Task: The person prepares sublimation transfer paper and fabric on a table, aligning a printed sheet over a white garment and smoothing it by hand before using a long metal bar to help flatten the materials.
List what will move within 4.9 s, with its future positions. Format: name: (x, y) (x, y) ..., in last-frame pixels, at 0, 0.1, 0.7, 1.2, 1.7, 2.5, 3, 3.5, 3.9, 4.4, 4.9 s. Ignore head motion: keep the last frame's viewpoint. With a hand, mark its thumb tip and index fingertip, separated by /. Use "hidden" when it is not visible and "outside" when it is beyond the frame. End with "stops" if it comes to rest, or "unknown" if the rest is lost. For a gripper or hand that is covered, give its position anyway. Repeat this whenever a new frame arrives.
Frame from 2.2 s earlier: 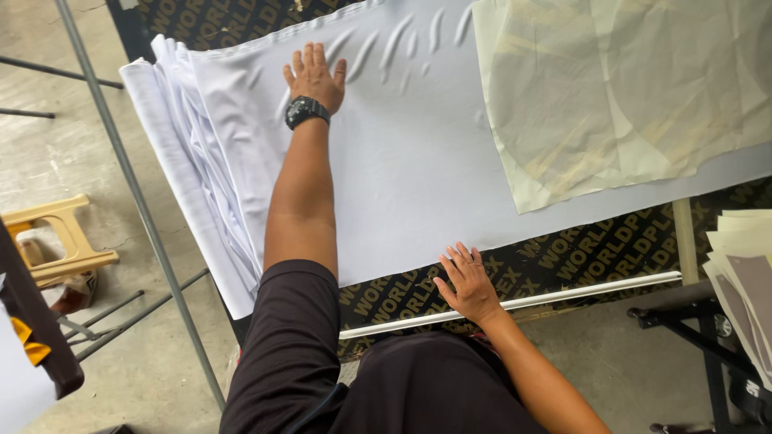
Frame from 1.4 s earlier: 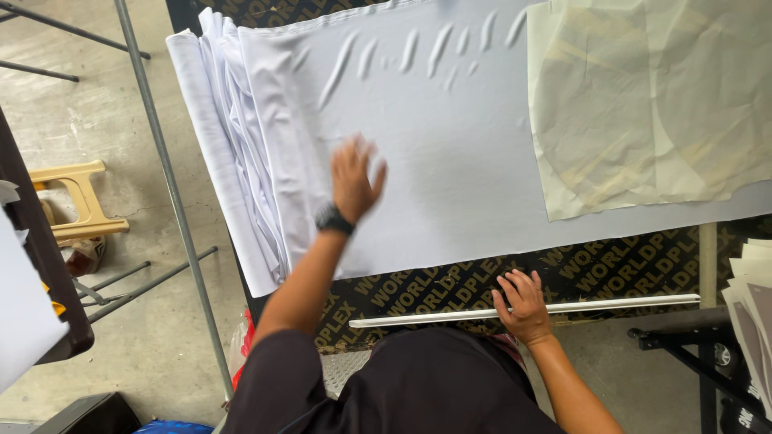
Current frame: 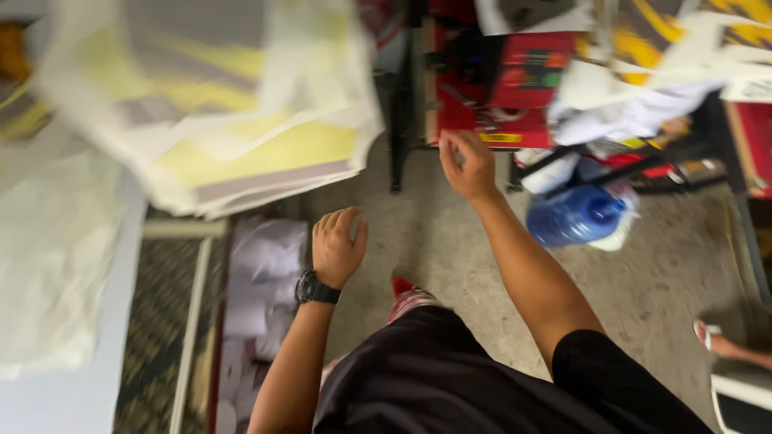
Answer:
transfer sheet with three black and orange sleeve prints: (688, 36) (688, 36) (688, 36) outside (627, 69) (128, 266) outside outside outside outside outside
left hand: (364, 222)/(359, 212) (395, 207)/(391, 196) (433, 178)/(430, 167) (427, 173)/(424, 165) (432, 198)/(418, 161) (223, 318)/(206, 311) outside outside outside outside outside
right hand: (445, 141)/(447, 134) (510, 106)/(514, 103) (667, 36)/outside (747, 12)/outside (427, 111)/(431, 98) outside unknown

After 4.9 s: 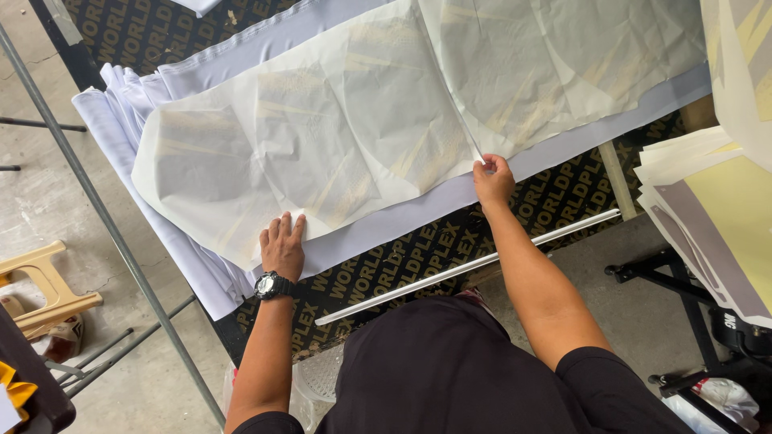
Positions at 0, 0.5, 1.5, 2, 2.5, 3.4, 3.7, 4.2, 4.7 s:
long metal bar: (470, 265) (470, 265) (453, 140) (492, 116) (472, 118) (425, 130) (421, 131) (473, 121) (428, 255)
transfer sheet with three black and orange sleeve prints: (308, 135) (293, 143) (306, 143) (309, 137) (309, 137) (313, 133) (311, 132) (311, 131) (315, 125)
left hand: (292, 236)/(301, 215) (292, 243)/(278, 218) (208, 227)/(184, 240) (202, 233)/(197, 238) (215, 236)/(209, 242) (220, 236)/(217, 244) (218, 237)/(216, 244) (218, 235)/(216, 241) (218, 228)/(219, 238)
right hand: (477, 165)/(485, 160) (509, 248)/(503, 224) (495, 231)/(502, 224) (512, 224)/(518, 219) (507, 224)/(515, 218) (486, 224)/(491, 215) (481, 221)/(486, 213) (506, 217)/(512, 212) (495, 244)/(494, 235)

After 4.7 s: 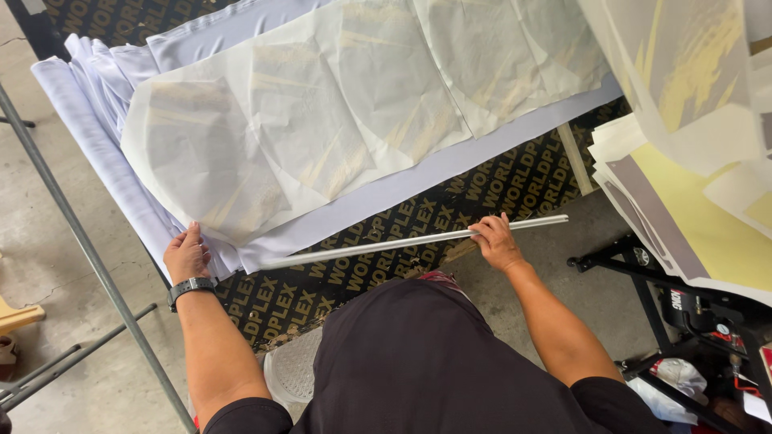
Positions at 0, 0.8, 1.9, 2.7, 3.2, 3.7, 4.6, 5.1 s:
long metal bar: (413, 241) (444, 247) (444, 247) (444, 247) (444, 247) (493, 230) (618, 163) (770, 202)
transfer sheet with three black and orange sleeve prints: (296, 121) (256, 99) stops
gray and yellow printed transfer sheet: (688, 72) (628, 58) (739, 227) (726, 198) (695, 193) stops
black binder clip on a cord: hidden (491, 22) (507, 46) (442, 7) outside outside outside outside
left hand: (194, 222)/(195, 232) outside outside/(688, 15) outside outside outside outside outside
right hand: (473, 235)/(472, 226) (752, 24)/(729, 11) outside outside (582, 188)/(603, 160) (504, 248)/(500, 240) (549, 303)/(544, 288) (590, 301)/(601, 286)

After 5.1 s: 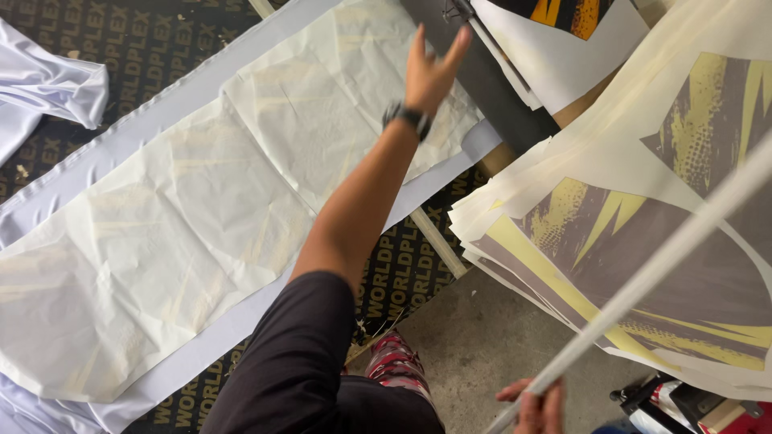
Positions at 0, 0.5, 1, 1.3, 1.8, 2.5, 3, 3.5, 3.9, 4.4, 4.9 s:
long metal bar: (645, 280) (563, 335) (397, 249) (310, 249) (327, 247) (275, 363) outside outside outside outside outside
long white fabric with a rolled end: (217, 332) (217, 332) (217, 332) (217, 332) (217, 332) (217, 332) (263, 346) (256, 354) (251, 354) (271, 333) (255, 345)
left hand: (465, 39)/(423, 28) (300, 355)/(296, 341) (287, 377)/(282, 358) (289, 378)/(285, 360) (292, 376)/(287, 359) (271, 399)/(263, 389) (96, 433)/(98, 433) (83, 427)/(88, 427) (126, 416)/(133, 421) (146, 388)/(148, 393) (124, 399)/(113, 407)
right hand: (529, 394)/(542, 366) (607, 329)/(629, 294) (468, 370)/(475, 354) (417, 255)/(426, 235) (425, 259)/(432, 242) (389, 347)/(394, 334) (392, 376)/(389, 365) (358, 354)/(347, 349) (356, 349)/(346, 335) (340, 354)/(337, 346) (337, 358)/(332, 342)

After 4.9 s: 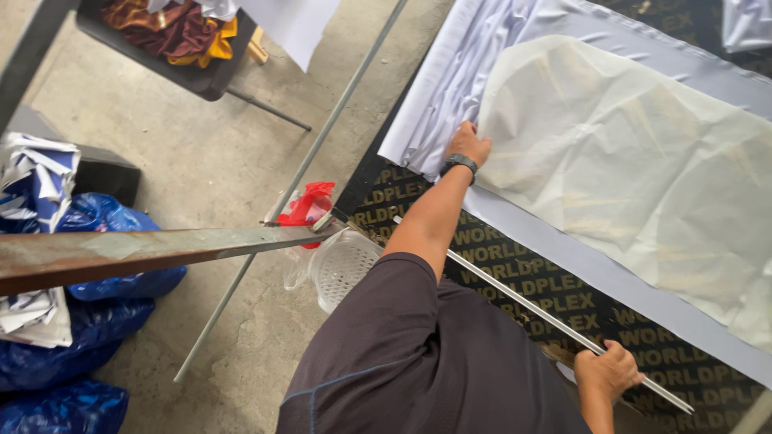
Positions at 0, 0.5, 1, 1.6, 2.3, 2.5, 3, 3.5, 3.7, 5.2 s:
long metal bar: (543, 313) (535, 323) (570, 355) (606, 327) (522, 338) (516, 335) (498, 307) (500, 295) (501, 301) (521, 373)
long white fabric with a rolled end: (561, 247) (551, 255) (580, 263) (583, 265) (596, 277) (606, 290) stops
left hand: (490, 138)/(473, 127) (471, 142)/(458, 141) (462, 120)/(453, 121) (487, 165)/(479, 166) (424, 157)/(420, 178) (456, 217)/(435, 226) (456, 279)/(457, 269) (465, 272)/(476, 261) (499, 306)/(504, 292) unknown
right hand: (593, 346)/(610, 338) (585, 361)/(595, 344) outside/(607, 433) (574, 408)/(587, 405) (594, 409)/(592, 395) (593, 387)/(595, 375) (562, 370)/(589, 359) (553, 353)/(603, 352) (553, 349)/(589, 341) (448, 349)/(454, 342)

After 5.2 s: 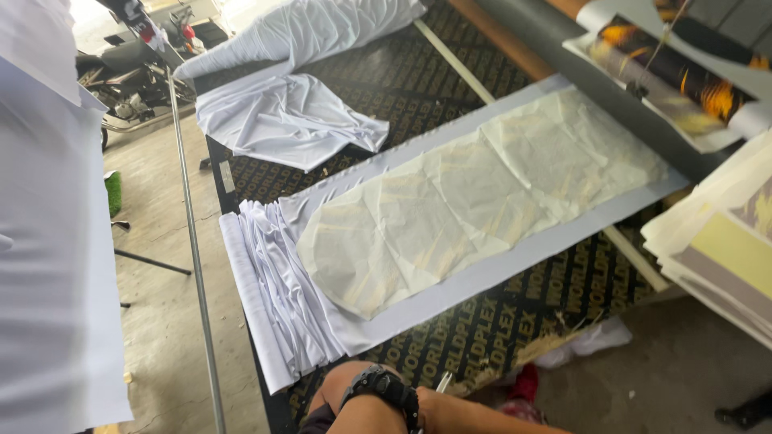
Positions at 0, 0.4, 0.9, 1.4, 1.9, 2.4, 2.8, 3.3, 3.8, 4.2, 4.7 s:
long metal bar: (443, 383) (436, 386) (422, 398) (418, 401) (423, 393) (408, 364) (392, 332) (351, 335) (344, 309) (345, 307) (341, 323)
right hand: outside/(394, 430) outside outside outside outside/(405, 429) (431, 330)/(465, 342) (438, 326)/(453, 326) (480, 311)/(497, 327) (479, 309)/(493, 324) (484, 303)/(495, 320) (486, 323)/(498, 330)

